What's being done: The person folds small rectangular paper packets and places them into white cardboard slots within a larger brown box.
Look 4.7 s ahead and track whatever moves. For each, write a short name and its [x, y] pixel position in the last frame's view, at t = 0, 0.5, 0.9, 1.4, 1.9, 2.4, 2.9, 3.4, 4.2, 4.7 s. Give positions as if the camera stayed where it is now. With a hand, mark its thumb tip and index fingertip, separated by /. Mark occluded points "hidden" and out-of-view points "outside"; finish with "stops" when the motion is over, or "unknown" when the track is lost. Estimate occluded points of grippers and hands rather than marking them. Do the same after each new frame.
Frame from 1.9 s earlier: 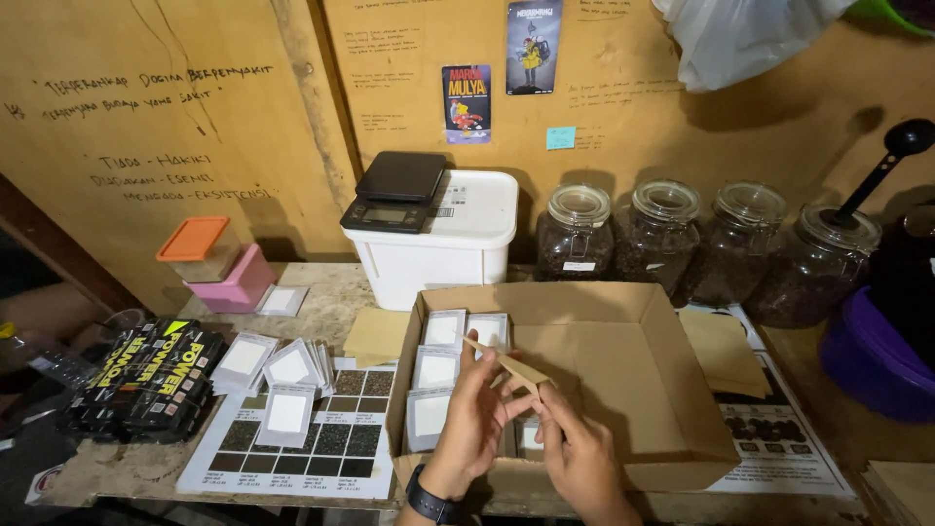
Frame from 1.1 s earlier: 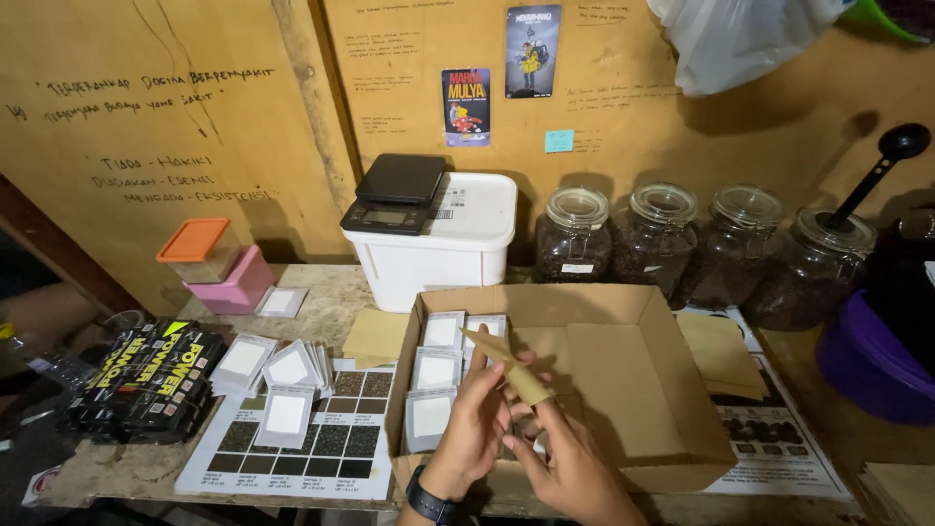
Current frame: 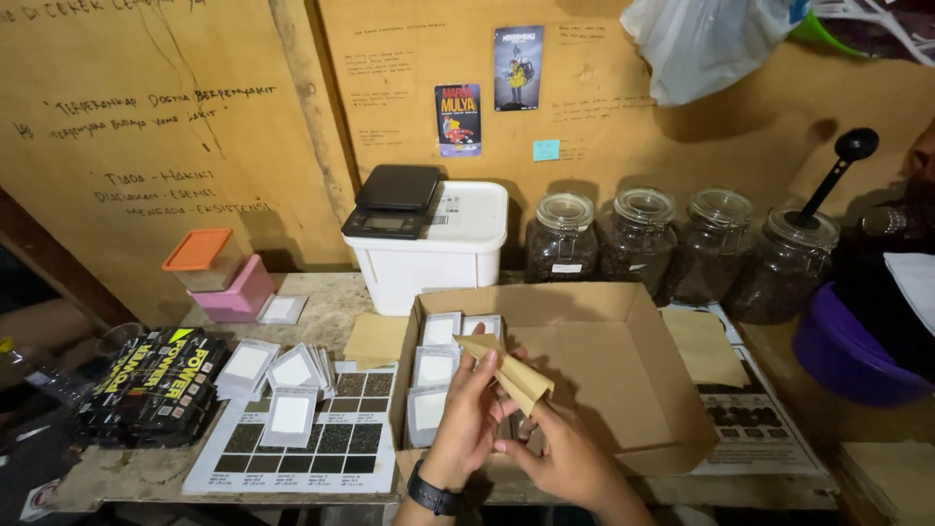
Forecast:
brown paper envelope: [508, 371] [484, 360] [483, 362] [479, 361] [477, 361] [475, 356] [472, 353] [480, 354] [491, 353] [503, 361]
white filter sachet: [532, 428] [532, 428] [532, 428] [537, 422] [558, 387] [558, 360] [533, 358] [538, 370] hidden hidden
left hand: [493, 353]/[487, 326] [443, 340]/[463, 339] [433, 341]/[455, 340] [437, 345]/[451, 341] [436, 346]/[451, 345] [440, 341]/[426, 344] [453, 344]/[435, 330] [461, 347]/[438, 329] [468, 341]/[453, 324] [482, 344]/[476, 328]
right hand: [501, 445]/[508, 385] [558, 386]/[551, 373] [551, 446]/[545, 413] [549, 411]/[553, 403] [555, 367]/[559, 360] [563, 363]/[563, 344] [542, 372]/[536, 361] [535, 383]/[532, 362] [534, 375]/[533, 366] [522, 410]/[514, 370]

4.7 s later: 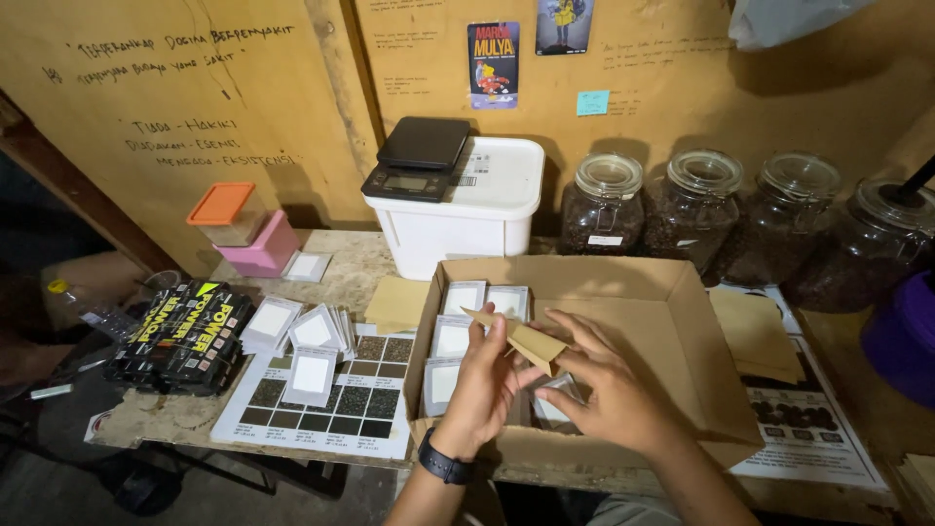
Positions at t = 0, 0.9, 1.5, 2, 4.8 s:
brown paper envelope: [523, 339] [568, 328] [562, 341] [549, 364] outside
left hand: [500, 321]/[497, 301] [545, 349]/[539, 328] [564, 356]/[569, 336] [549, 351]/[557, 340] unknown
right hand: [539, 393]/[534, 350] [598, 339]/[622, 318] [580, 344]/[580, 329] [559, 363]/[560, 379] outside

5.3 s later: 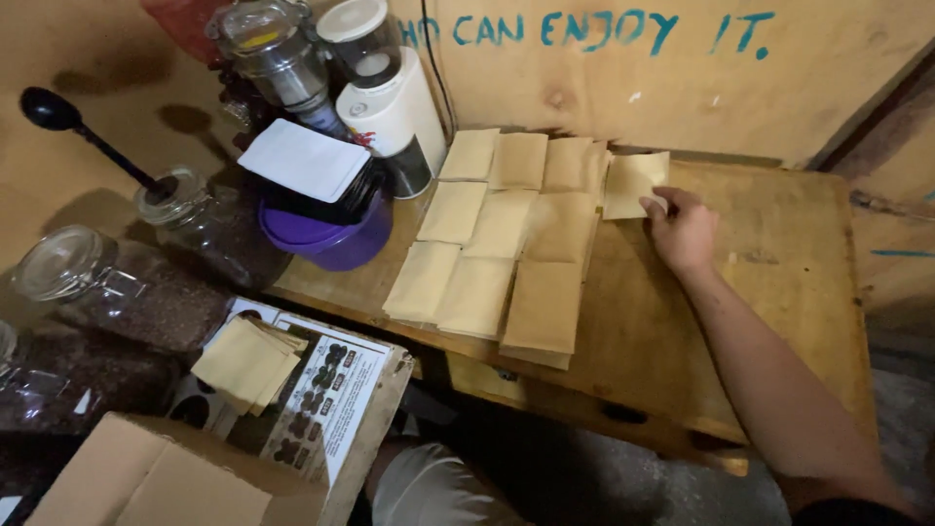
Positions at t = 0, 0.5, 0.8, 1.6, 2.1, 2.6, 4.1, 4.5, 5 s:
brown paper envelope: [636, 184] [615, 204] [615, 204] [615, 204] hidden hidden hidden hidden hidden
brown paper envelope: [245, 362] [245, 362] [245, 362] [228, 361] [248, 366] [58, 515] outside outside outside
right hand: [645, 201]/[656, 192] [645, 196]/[647, 188] [462, 272]/[459, 257] [307, 366]/[297, 361] [305, 367]/[297, 363] [328, 352]/[317, 348] outside outside outside

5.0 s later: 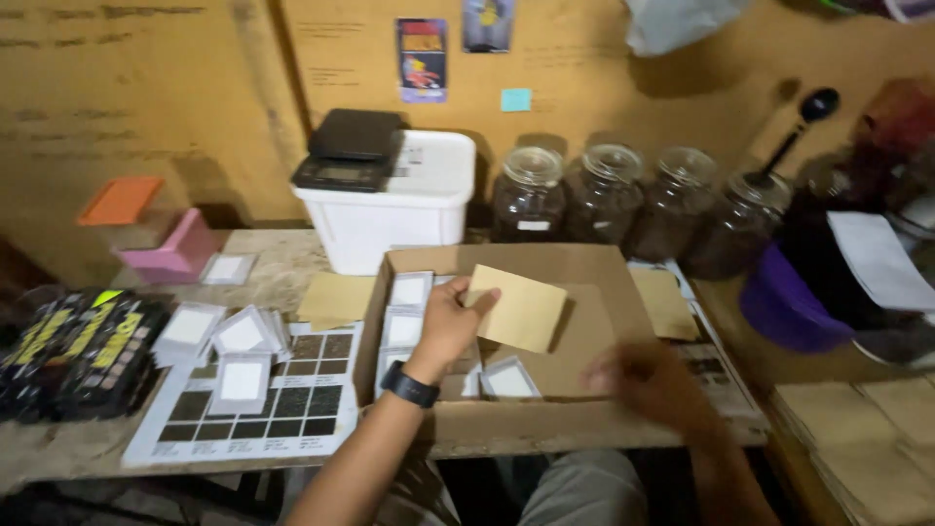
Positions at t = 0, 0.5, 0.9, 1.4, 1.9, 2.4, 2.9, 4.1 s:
brown paper envelope: [516, 308] [517, 313] [497, 311] [516, 310] [511, 316] [512, 300] [512, 311] [525, 329]
left hand: [498, 291]/[495, 285] [503, 291]/[496, 286] [472, 300]/[467, 299] [498, 293]/[476, 306] [483, 300]/[480, 297] [489, 287]/[485, 280] [525, 307]/[512, 307] [518, 324]/[516, 335]
right hand: [601, 374]/[606, 381] [661, 341]/[660, 311] [675, 323]/[667, 314] [676, 327]/[669, 313] [676, 327]/[688, 298] [547, 320]/[556, 287] [524, 324]/[510, 310] [537, 327]/[536, 335]

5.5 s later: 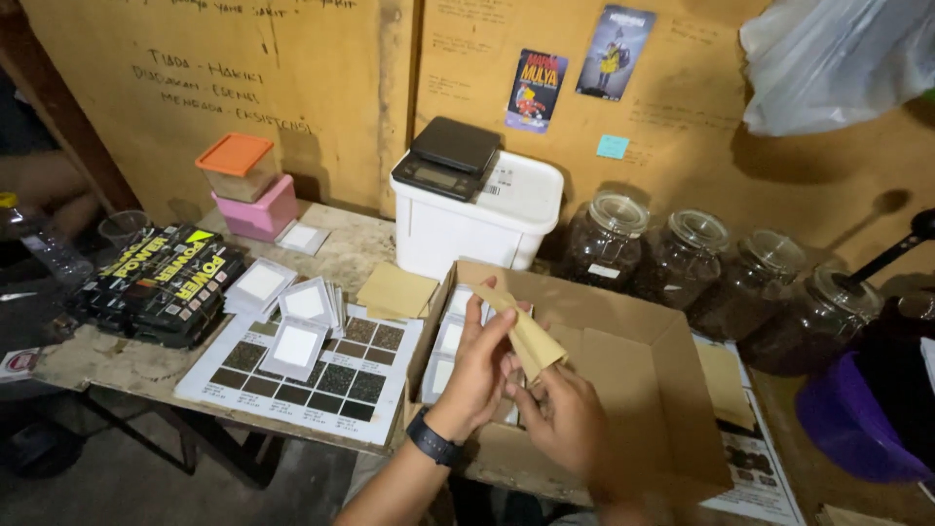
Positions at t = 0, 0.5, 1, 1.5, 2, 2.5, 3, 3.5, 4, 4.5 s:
brown paper envelope: [523, 330] [475, 329] [480, 331] [482, 326] [485, 324] [491, 326] [493, 329] [485, 325] [500, 335] [512, 340]
white filter sachet: [548, 420] [548, 420] [551, 419] [545, 349] [525, 347] [530, 358] hidden hidden hidden hidden
left hand: [511, 312]/[499, 282] [442, 303]/[432, 303] [449, 303]/[435, 300] [457, 300]/[436, 294] [465, 305]/[441, 288] [477, 307]/[444, 283] [472, 306]/[457, 292] [459, 301]/[456, 297] [477, 307]/[471, 294] [495, 314]/[488, 316]
right hand: [515, 387]/[520, 370] [547, 406]/[538, 384] [555, 435]/[552, 406] [556, 364]/[551, 354] [524, 359]/[523, 347] [522, 356]/[524, 351] [521, 357]/[519, 353] [509, 375]/[512, 350] [497, 379]/[504, 365] [517, 364]/[515, 366]

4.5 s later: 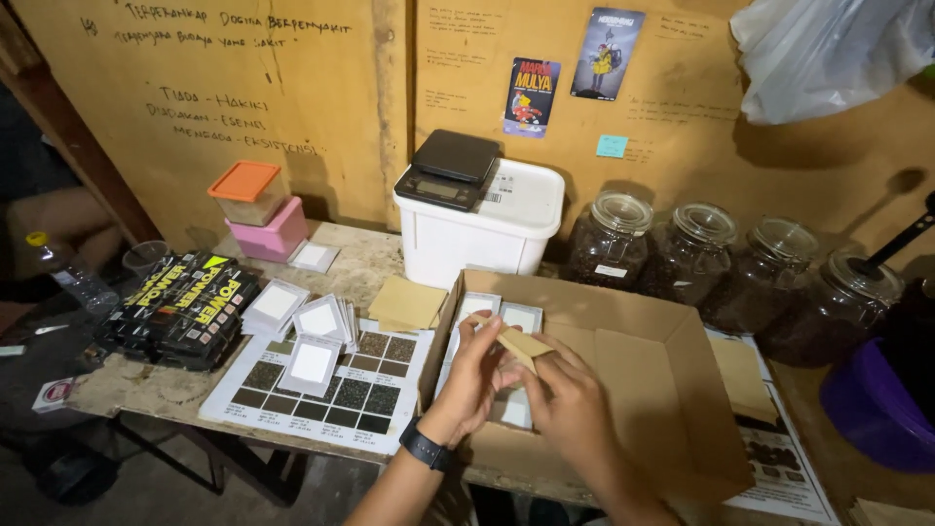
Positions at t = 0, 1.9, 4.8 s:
brown paper envelope: [520, 346] [544, 337] outside
left hand: [501, 322]/[495, 324] [546, 363]/[539, 345] unknown
right hand: [526, 370]/[525, 372] [577, 498]/[578, 518] outside

